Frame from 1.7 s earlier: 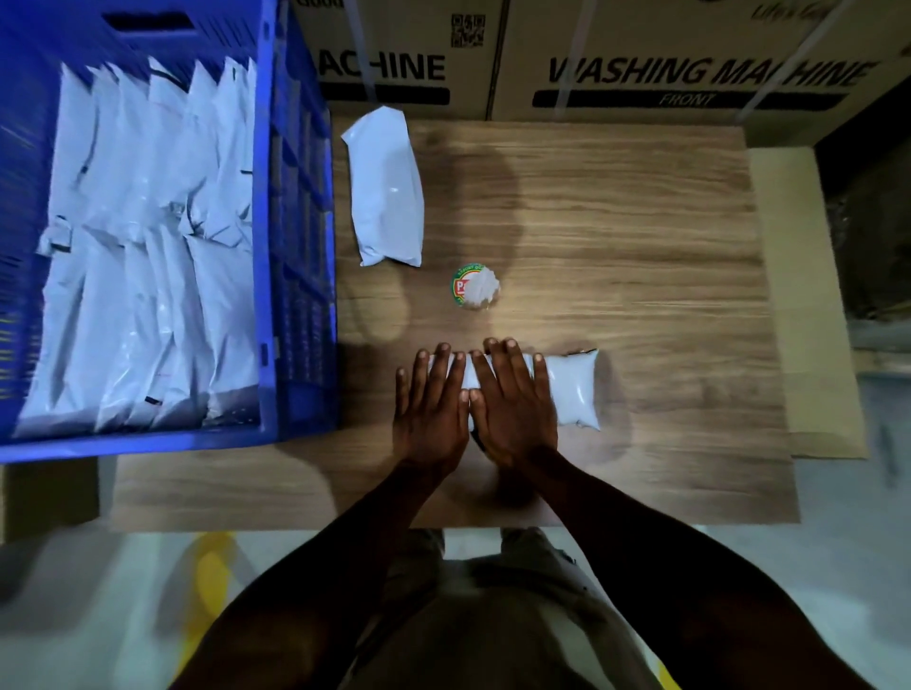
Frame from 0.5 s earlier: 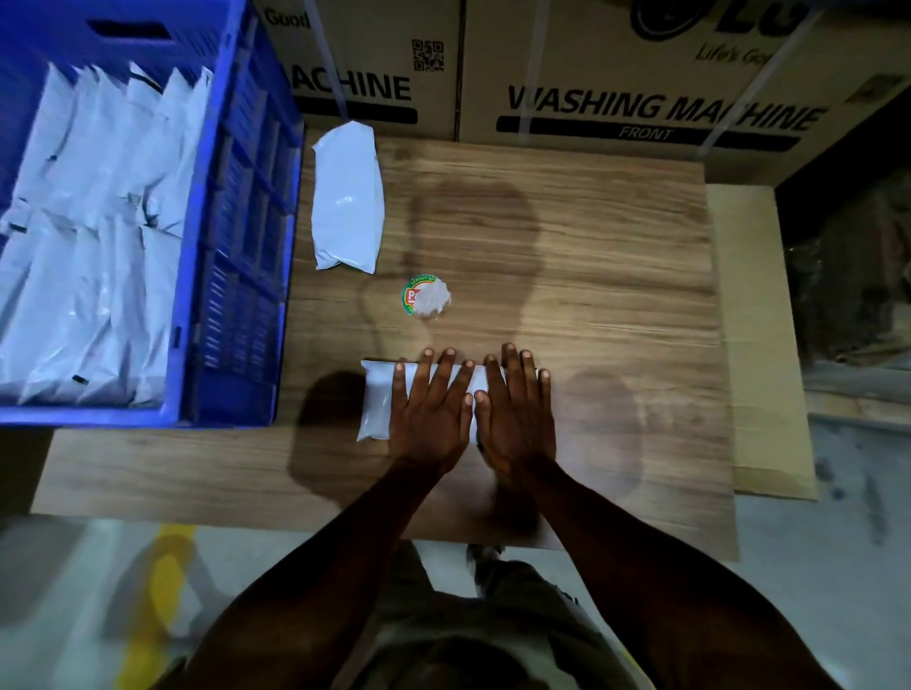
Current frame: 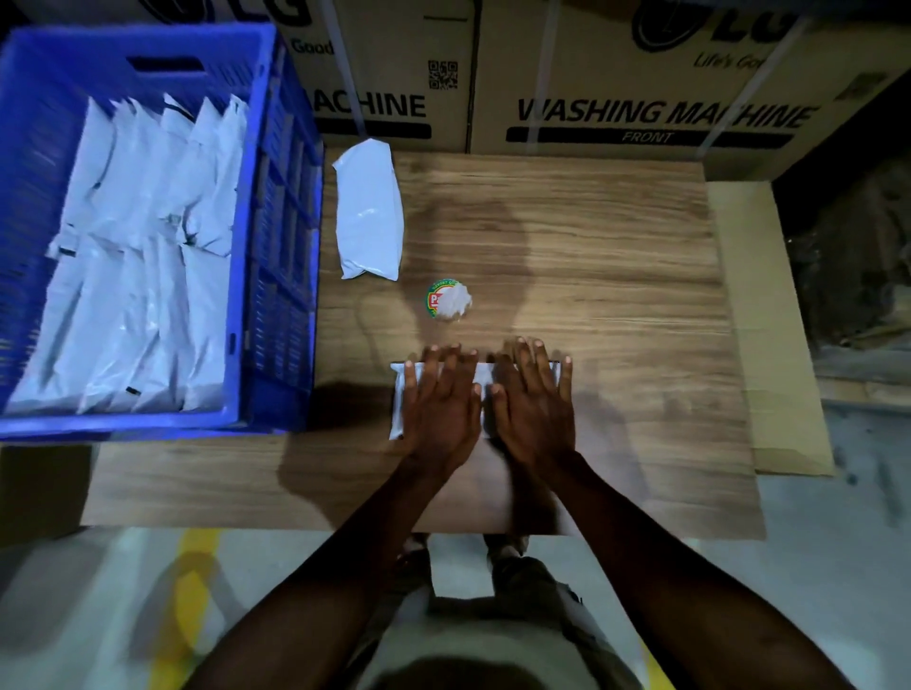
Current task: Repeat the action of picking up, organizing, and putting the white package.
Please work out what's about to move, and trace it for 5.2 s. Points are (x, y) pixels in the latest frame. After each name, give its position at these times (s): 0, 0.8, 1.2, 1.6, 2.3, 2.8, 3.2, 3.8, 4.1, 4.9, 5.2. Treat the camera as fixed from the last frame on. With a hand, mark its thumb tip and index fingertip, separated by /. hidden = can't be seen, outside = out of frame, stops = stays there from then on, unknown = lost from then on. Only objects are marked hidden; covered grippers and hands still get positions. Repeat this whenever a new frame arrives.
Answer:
white plastic package: (480, 400) (475, 396) (469, 399) (472, 399) (306, 314) (19, 213) (119, 244) (228, 298) (244, 316) (245, 325) (232, 326)
left hand: (470, 387)/(465, 354) (440, 393)/(438, 362) (437, 399)/(432, 360) (453, 423)/(448, 378) (274, 343)/(296, 259) outside/(14, 142) (80, 239)/(128, 195) (200, 285)/(247, 271) (227, 300)/(266, 288) (229, 300)/(263, 299) (213, 299)/(245, 301)
right hand: (503, 386)/(507, 355) (460, 394)/(467, 360) (468, 399)/(484, 359) (482, 423)/(503, 375) (336, 365)/(397, 310) (13, 254)/(128, 231) (95, 278)/(199, 278) (211, 315)/(265, 323) (227, 326)/(272, 333) (222, 320)/(272, 335) (200, 318)/(249, 339)

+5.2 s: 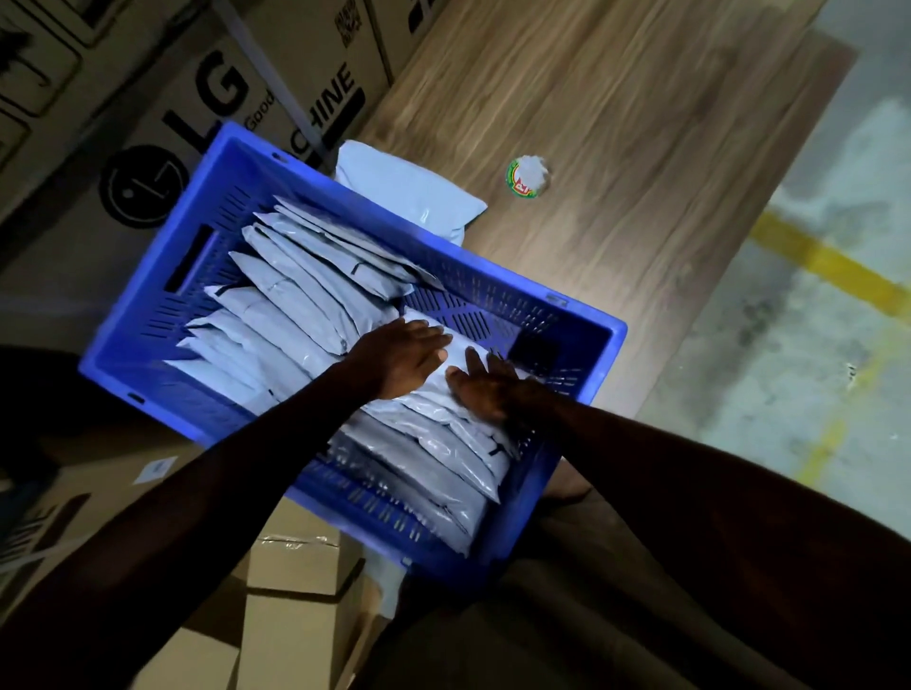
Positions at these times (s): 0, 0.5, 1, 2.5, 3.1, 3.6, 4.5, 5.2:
white plastic package: (455, 359) (449, 360) (456, 352) (473, 352) stops
white plastic package: (408, 192) (408, 192) (408, 192) (408, 192) (408, 192) (415, 193) (436, 196) (585, 219)
left hand: (441, 347)/(439, 336) (435, 357)/(438, 336) (447, 346)/(448, 328) (481, 351)/(476, 313) (663, 248)/(628, 218) (481, 166)/(441, 151) (452, 187)/(427, 164) (632, 222)/(601, 211)
right hand: (448, 369)/(468, 355) (445, 373)/(467, 355) (457, 352)/(477, 335) (542, 336)/(537, 283) (693, 230)/(679, 175) (535, 178)/(513, 149) (504, 172)/(462, 164) (653, 173)/(617, 180)

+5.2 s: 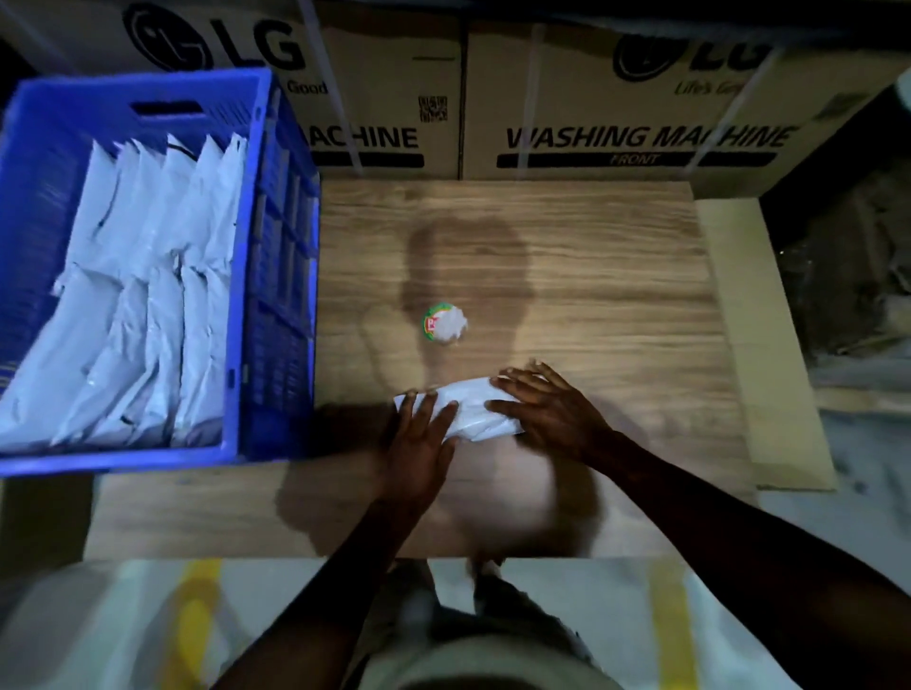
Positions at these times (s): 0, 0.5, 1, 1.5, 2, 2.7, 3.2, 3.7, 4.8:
white plastic package: (473, 408) (479, 408) (479, 406) (478, 406) (480, 408) (480, 406) (476, 409) (477, 407) (293, 297)
left hand: (453, 439)/(452, 406) (451, 423)/(443, 392) (446, 402)/(438, 369) (448, 405)/(439, 370) (483, 404)/(479, 372) (473, 399)/(468, 369) (456, 410)/(452, 377) (462, 433)/(456, 393) (206, 338)/(227, 277)
right hand: (522, 433)/(493, 404) (471, 424)/(466, 388) (468, 404)/(467, 366) (467, 407)/(465, 368) (506, 400)/(512, 362) (499, 401)/(504, 361) (479, 410)/(482, 371) (484, 433)/(490, 387) (253, 362)/(304, 312)

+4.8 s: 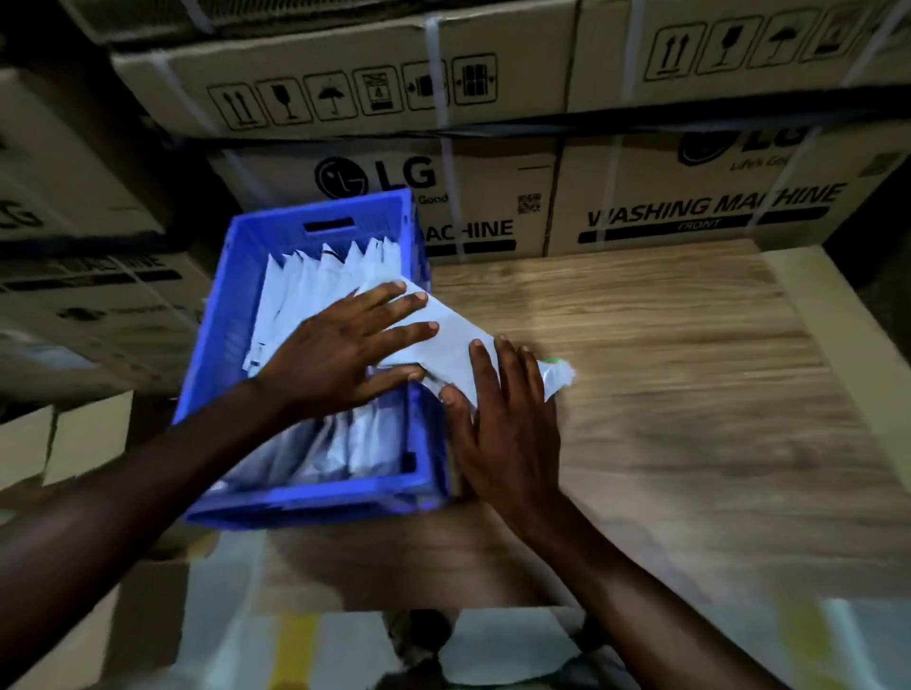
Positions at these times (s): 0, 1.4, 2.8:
white plastic package: (448, 346) (375, 398) (383, 411)
left hand: (419, 366)/(427, 322) (367, 385)/(400, 384) (378, 399)/(406, 401)
right hand: (455, 383)/(477, 349) (370, 400)/(406, 415) (377, 414)/(398, 426)

